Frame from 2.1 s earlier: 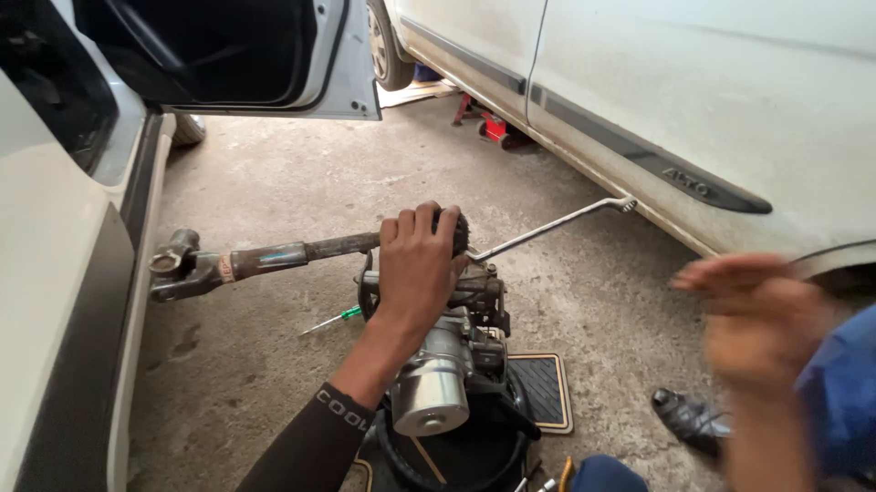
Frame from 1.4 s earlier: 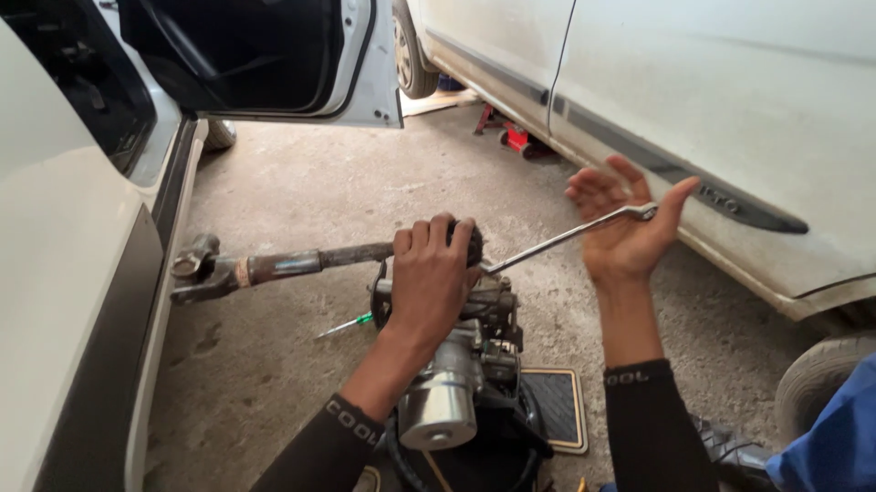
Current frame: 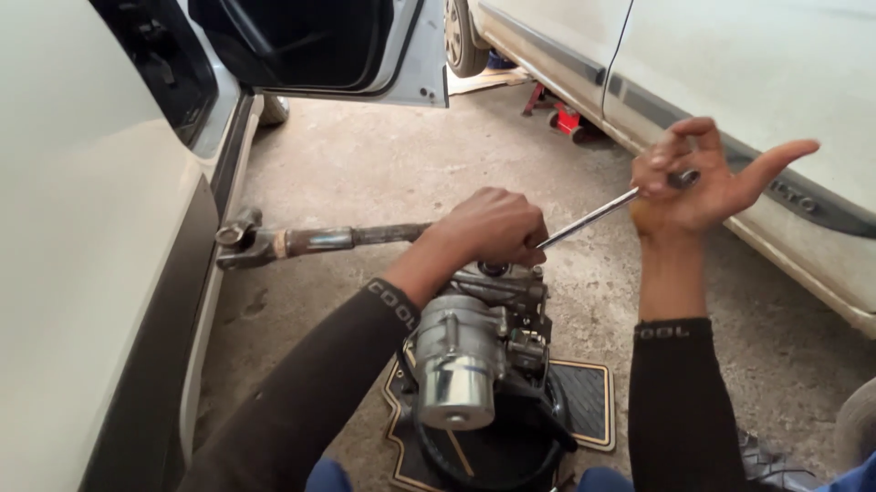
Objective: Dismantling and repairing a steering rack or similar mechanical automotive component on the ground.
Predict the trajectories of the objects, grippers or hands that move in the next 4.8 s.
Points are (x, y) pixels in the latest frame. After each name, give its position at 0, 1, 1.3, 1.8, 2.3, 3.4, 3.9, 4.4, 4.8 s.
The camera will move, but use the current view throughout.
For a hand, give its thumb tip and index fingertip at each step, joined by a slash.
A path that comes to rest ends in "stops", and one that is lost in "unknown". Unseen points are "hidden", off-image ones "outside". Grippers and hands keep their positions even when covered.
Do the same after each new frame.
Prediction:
long silver ring spanner: (610, 206) (598, 216) (600, 205) (601, 209) (610, 221) (608, 180) (606, 181) (606, 176) (612, 176)
left hand: (535, 261)/(527, 250) (525, 261)/(510, 256) (523, 259)/(524, 245) (523, 265)/(519, 253) (540, 275)/(535, 257) (530, 247)/(513, 232) (534, 247)/(519, 234) (545, 254)/(535, 240) (558, 253)/(543, 233)
right hand: (805, 168)/(680, 152) (836, 185)/(689, 140) (775, 232)/(672, 196) (836, 205)/(702, 153) (853, 183)/(693, 115) (835, 205)/(734, 162) (819, 211)/(735, 170) outside/(782, 103) (764, 103)/(675, 103)

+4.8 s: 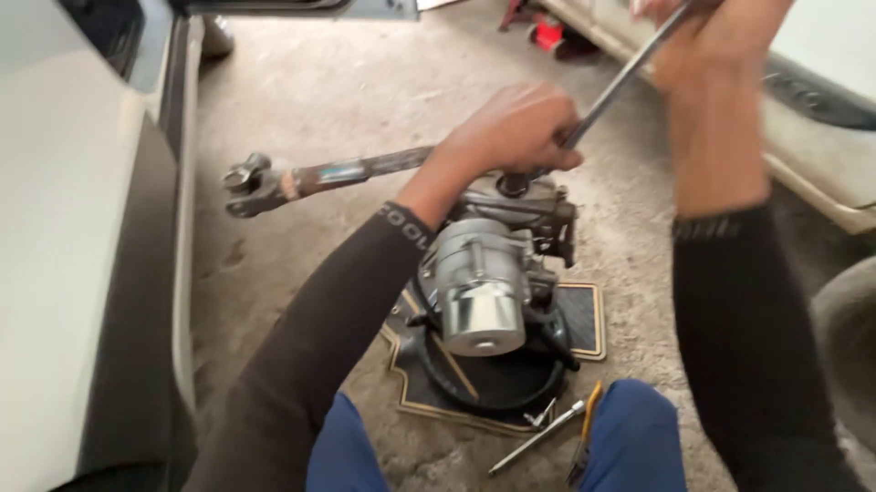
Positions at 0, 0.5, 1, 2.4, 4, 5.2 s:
long silver ring spanner: (641, 59) (634, 89) (629, 156) (635, 143) (492, 50) hidden
left hand: (574, 158)/(555, 139) (529, 186)/(552, 109) (528, 171)/(512, 113) (527, 158)/(514, 108) (523, 157)/(528, 127) unknown
right hand: outside (792, 15)/(720, 47) (752, 155)/(708, 150) (835, 92)/(756, 29) (458, 39)/(445, 56) (598, 100)/(569, 139)

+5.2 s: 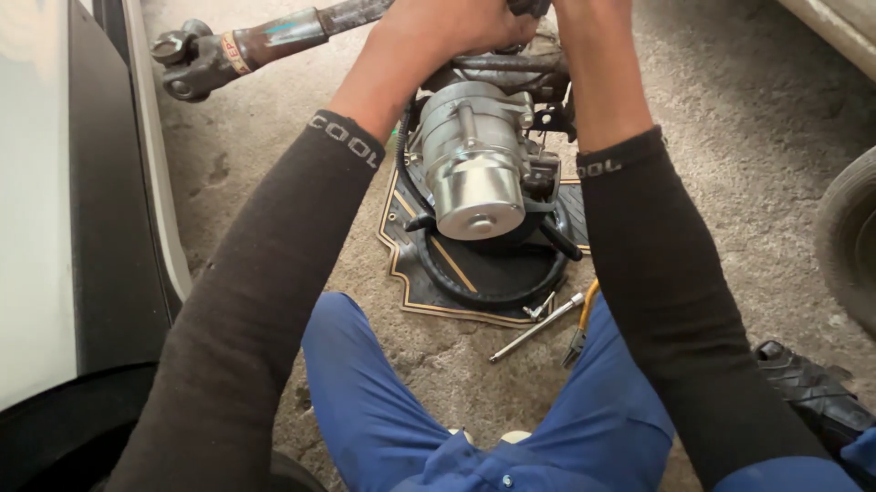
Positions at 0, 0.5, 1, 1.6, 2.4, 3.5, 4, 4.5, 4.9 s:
long silver ring spanner: hidden outside (643, 32) (653, 1) outside outside (611, 66) outside (620, 58)
right hand: outside outside (743, 3)/outside outside outside outside (665, 52)/(633, 51) outside (670, 43)/(637, 41)

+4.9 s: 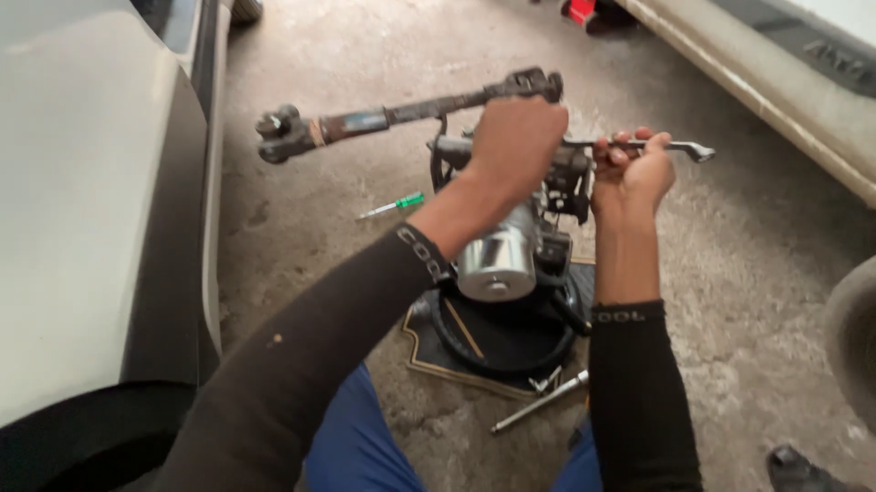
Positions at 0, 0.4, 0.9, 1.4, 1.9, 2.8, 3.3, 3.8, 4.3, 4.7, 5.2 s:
long silver ring spanner: (630, 145) (643, 67) (644, 126) (591, 48) (620, 146) (647, 114) (644, 130) (680, 98) (663, 92) (670, 67) (641, 142)
left hand: (543, 134)/(544, 139) (547, 128)/(544, 135) (540, 125)/(541, 132) (544, 124)/(541, 132) (552, 121)/(555, 124) (554, 131)/(587, 69) (532, 138)/(559, 59) (550, 146)/(584, 46) (556, 130)/(572, 65) (561, 143)/(573, 72) (561, 131)/(571, 70)
right hand: (672, 136)/(644, 133) (698, 32)/(664, 31) (691, 113)/(659, 107) (613, 24)/(595, 21) (657, 137)/(634, 133) (695, 95)/(665, 90) (682, 118)/(659, 114) (718, 71)/(697, 62) (692, 65)/(677, 55) (698, 37)/(670, 36) (678, 133)/(659, 128)

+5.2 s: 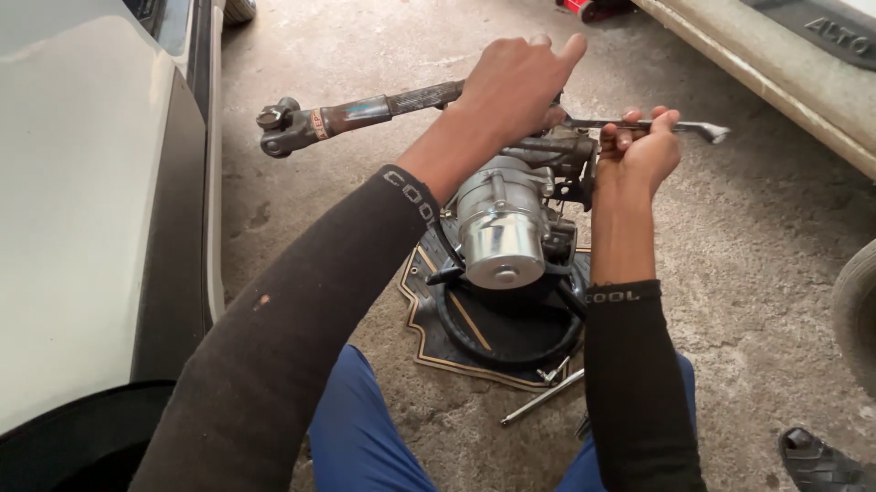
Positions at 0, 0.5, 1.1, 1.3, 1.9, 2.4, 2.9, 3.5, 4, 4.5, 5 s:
long silver ring spanner: (638, 126) (601, 6) (653, 89) (651, 27) (570, 18) (541, 30) (647, 101) (648, 31) (597, 10) (697, 94) (603, 112)
left hand: (557, 116)/(565, 54) (556, 126)/(561, 59) (556, 120)/(556, 60) (550, 123)/(550, 69) (543, 128)/(551, 60) (534, 134)/(532, 90) (549, 127)/(553, 56) (544, 130)/(550, 58) (525, 112)/(550, 107) (549, 112)/(556, 117) (553, 106)/(556, 110)
right hand: (674, 115)/(656, 110) outside (689, 60)/(669, 53) (657, 9)/outside (561, 11)/outside (540, 19)/outside (692, 80)/(670, 63) (655, 21)/outside outside (730, 63)/(705, 51) (594, 90)/(580, 99)

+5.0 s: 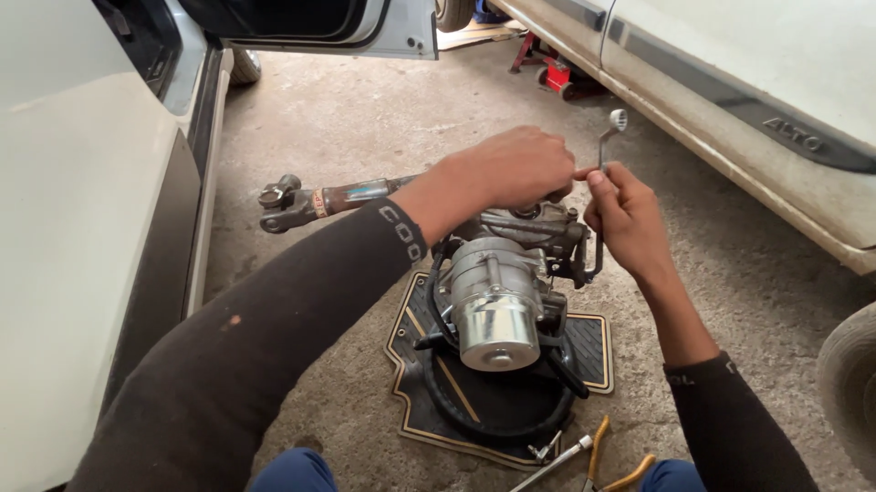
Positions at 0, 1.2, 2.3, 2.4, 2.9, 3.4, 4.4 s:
long silver ring spanner: (601, 195) (609, 195) (568, 205) (567, 204) (566, 200) (569, 203) (574, 205)
steering shaft with universal joints: (398, 187) (398, 187) (405, 94) (401, 152) (403, 177) (438, 96) (431, 92)
left hand: (552, 187)/(554, 191) (545, 189)/(556, 181) (487, 141)/(483, 135) (478, 177)/(481, 153) (459, 226)/(450, 237) (437, 72)/(438, 57) (437, 63)/(431, 62)
right hand: (592, 175)/(578, 181) (575, 188)/(594, 197) (545, 199)/(575, 213) (543, 200)/(572, 213) (541, 197)/(571, 207) (546, 200)/(575, 210) (550, 204)/(578, 213)

